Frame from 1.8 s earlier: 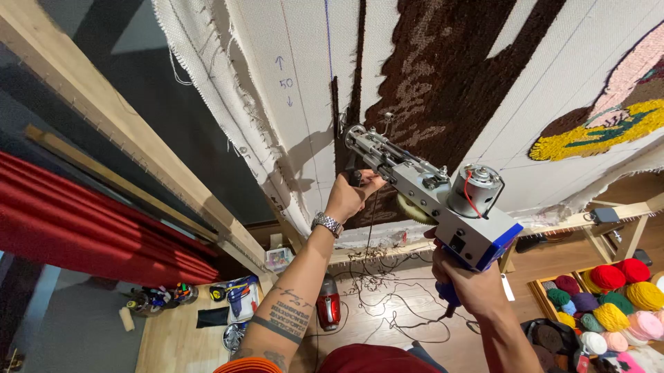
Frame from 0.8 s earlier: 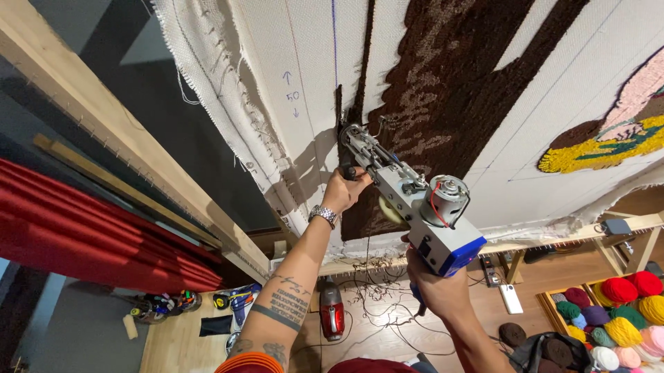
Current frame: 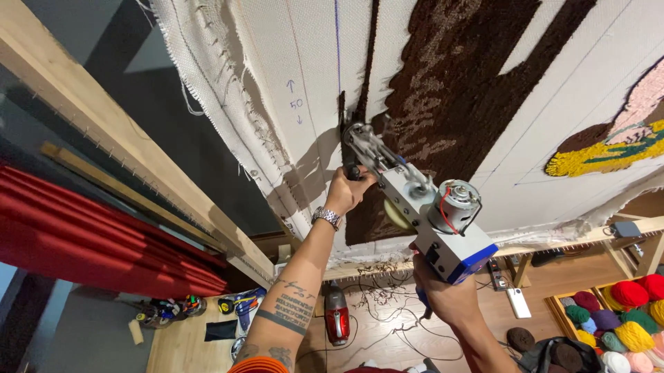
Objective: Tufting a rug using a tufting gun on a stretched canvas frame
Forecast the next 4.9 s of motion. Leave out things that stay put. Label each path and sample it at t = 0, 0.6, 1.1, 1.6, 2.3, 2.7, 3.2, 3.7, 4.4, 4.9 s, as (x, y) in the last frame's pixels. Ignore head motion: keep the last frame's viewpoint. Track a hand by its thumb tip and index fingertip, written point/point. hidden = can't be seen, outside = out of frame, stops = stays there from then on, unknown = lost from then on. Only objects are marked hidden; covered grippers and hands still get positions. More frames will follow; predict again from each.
silver and blue tufting gun: (419, 205) (422, 202) (426, 198) (430, 192) (433, 185) (435, 180) (457, 189) (520, 215) (461, 232) (449, 224)
left hand: (354, 170)/(367, 167) (369, 170)/(358, 168) (352, 162)/(372, 167) (367, 164)/(358, 157) (376, 158)/(358, 155) (375, 154)/(360, 146) (395, 171)/(398, 157) (429, 195)/(434, 190) (405, 232)/(404, 234) (401, 225)/(401, 221)
right hand: (415, 256)/(414, 250) (414, 255)/(414, 249) (418, 254)/(417, 246) (422, 252)/(418, 245) (424, 249)/(424, 243) (428, 243)/(426, 237) (458, 261)/(466, 254) (518, 292)/(501, 256) (466, 295)/(456, 276) (455, 282)/(446, 267)

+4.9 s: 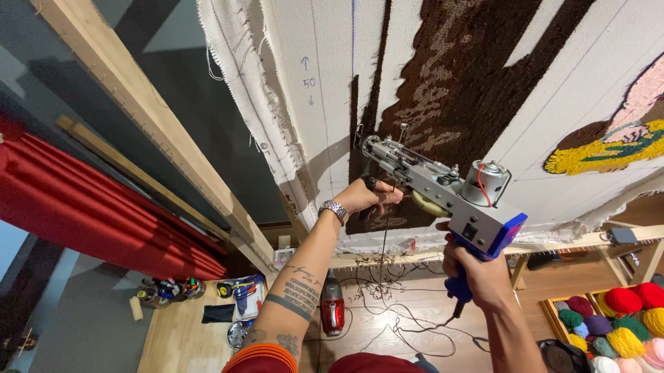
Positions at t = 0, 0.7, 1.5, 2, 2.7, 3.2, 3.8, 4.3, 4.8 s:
silver and blue tufting gun: (446, 195) (410, 189) (423, 202) (431, 210) (428, 206) (399, 192) (410, 192) stops
left hand: (401, 196)/(402, 195) (381, 176)/(380, 175) (386, 180)/(378, 174) (391, 187)/(384, 181) (390, 186)/(380, 180) (373, 165)/(358, 187) (361, 157)/(334, 157) (361, 159)/(338, 162) (359, 154)/(335, 156)
right hand: (449, 245)/(440, 233) (417, 239)/(425, 215) (421, 249)/(419, 244) (429, 257)/(424, 242) (426, 254)/(423, 244) (407, 248)/(415, 242) (404, 244)/(408, 237) (405, 243)/(410, 238) (405, 238)/(409, 225)

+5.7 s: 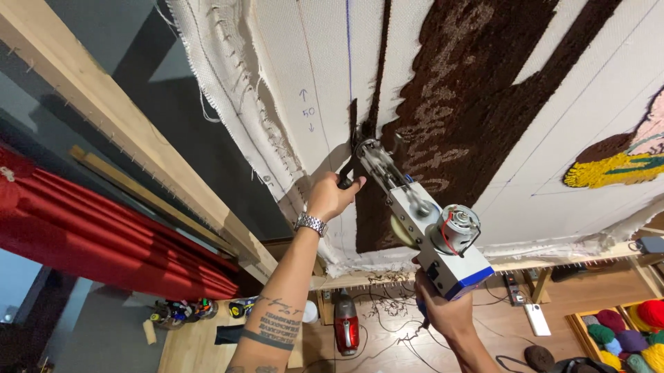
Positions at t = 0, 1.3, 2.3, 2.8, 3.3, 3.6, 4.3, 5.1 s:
silver and blue tufting gun: (421, 218) (425, 211) (425, 204) (429, 199) (429, 197) (429, 195) (438, 198) (525, 258)
left hand: (364, 179)/(339, 182) (362, 168)/(337, 172) (359, 160)/(334, 166) (359, 154)/(330, 156) (359, 148)/(331, 159) (359, 146)/(332, 153) (376, 150)/(361, 179) (458, 226)/(454, 232)
right hand: (416, 273)/(415, 261) (417, 269)/(418, 259) (413, 267)/(418, 261) (410, 270)/(418, 257) (412, 266)/(417, 260) (413, 262)/(415, 252) (428, 267)/(428, 256) (534, 332)/(535, 319)

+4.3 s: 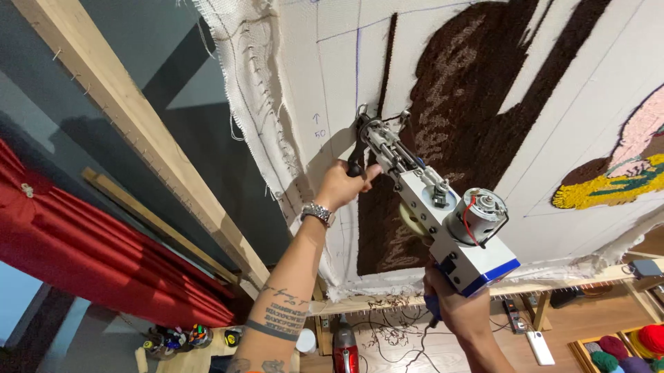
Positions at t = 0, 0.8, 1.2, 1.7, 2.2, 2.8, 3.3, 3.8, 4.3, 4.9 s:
silver and blue tufting gun: (436, 207) (515, 261) (509, 263) (491, 261) (402, 232) (406, 255) (415, 246) (477, 261) (489, 273) (457, 257)
left hand: (379, 167)/(366, 192) (454, 235)/(451, 241) (435, 246)/(431, 259) (408, 235)/(420, 240) (368, 237)/(358, 243) (374, 263)/(367, 271) (360, 255)/(361, 257) (415, 254)/(417, 261) (433, 247)/(424, 245) (411, 234)/(404, 234)
right hand: (429, 269)/(429, 260) (528, 328)/(528, 317) (553, 330)/(537, 314) (461, 347)/(457, 344) (657, 366)/(661, 359) (563, 193)/(561, 190) (514, 322)/(493, 294) (508, 311)/(522, 337) (498, 323)/(511, 350) (464, 306)/(461, 306)

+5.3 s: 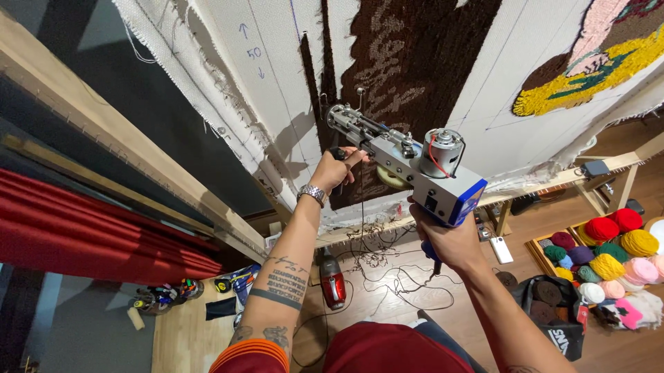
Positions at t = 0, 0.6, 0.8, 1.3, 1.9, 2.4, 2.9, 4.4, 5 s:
silver and blue tufting gun: (409, 166) (411, 171) (410, 172) (408, 168) (375, 156) (376, 160) (377, 155) (376, 149) (375, 144)
left hand: (364, 152)/(359, 156) (367, 154)/(364, 157) (366, 156)/(359, 156) (366, 153)/(359, 152) (340, 144)/(337, 145) (339, 140)/(338, 143) (337, 138)/(338, 149) (322, 143)/(336, 128) (320, 140)/(335, 121)
right hand: (413, 209)/(409, 207) (413, 212)/(413, 222) (411, 213)/(417, 229) (406, 204)/(412, 220) (382, 196)/(390, 176) (364, 201)/(377, 188) (372, 195)/(383, 172) (366, 191)/(377, 173) (365, 191)/(376, 183)

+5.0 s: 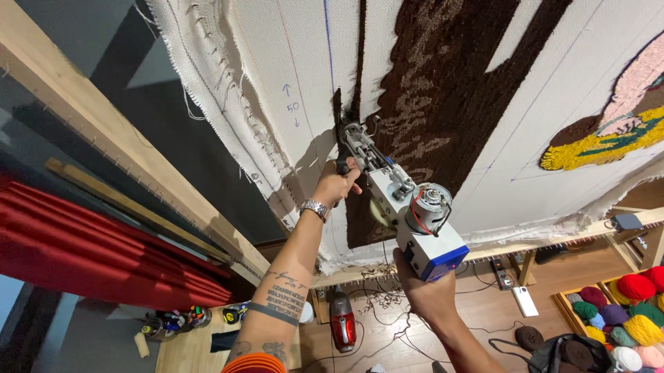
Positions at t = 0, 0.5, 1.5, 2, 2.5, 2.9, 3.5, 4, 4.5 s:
silver and blue tufting gun: (403, 201) (398, 204) (402, 198) (405, 194) (405, 190) (406, 187) (408, 183) (411, 179) (459, 213)
left hand: (345, 189)/(361, 171) (357, 173)/(360, 197) (357, 166)/(356, 191) (357, 161)/(358, 180) (358, 159)/(355, 168) (358, 155)/(354, 180) (357, 146)/(353, 177) (358, 149)/(347, 168) (405, 191)/(402, 187)
right hand: (395, 257)/(406, 248) (394, 262)/(403, 250) (395, 259)/(403, 253) (397, 257)/(405, 252) (396, 256)/(404, 252) (396, 252)/(403, 241) (395, 249)/(404, 239) (400, 248)/(413, 232) (465, 285)/(475, 278)

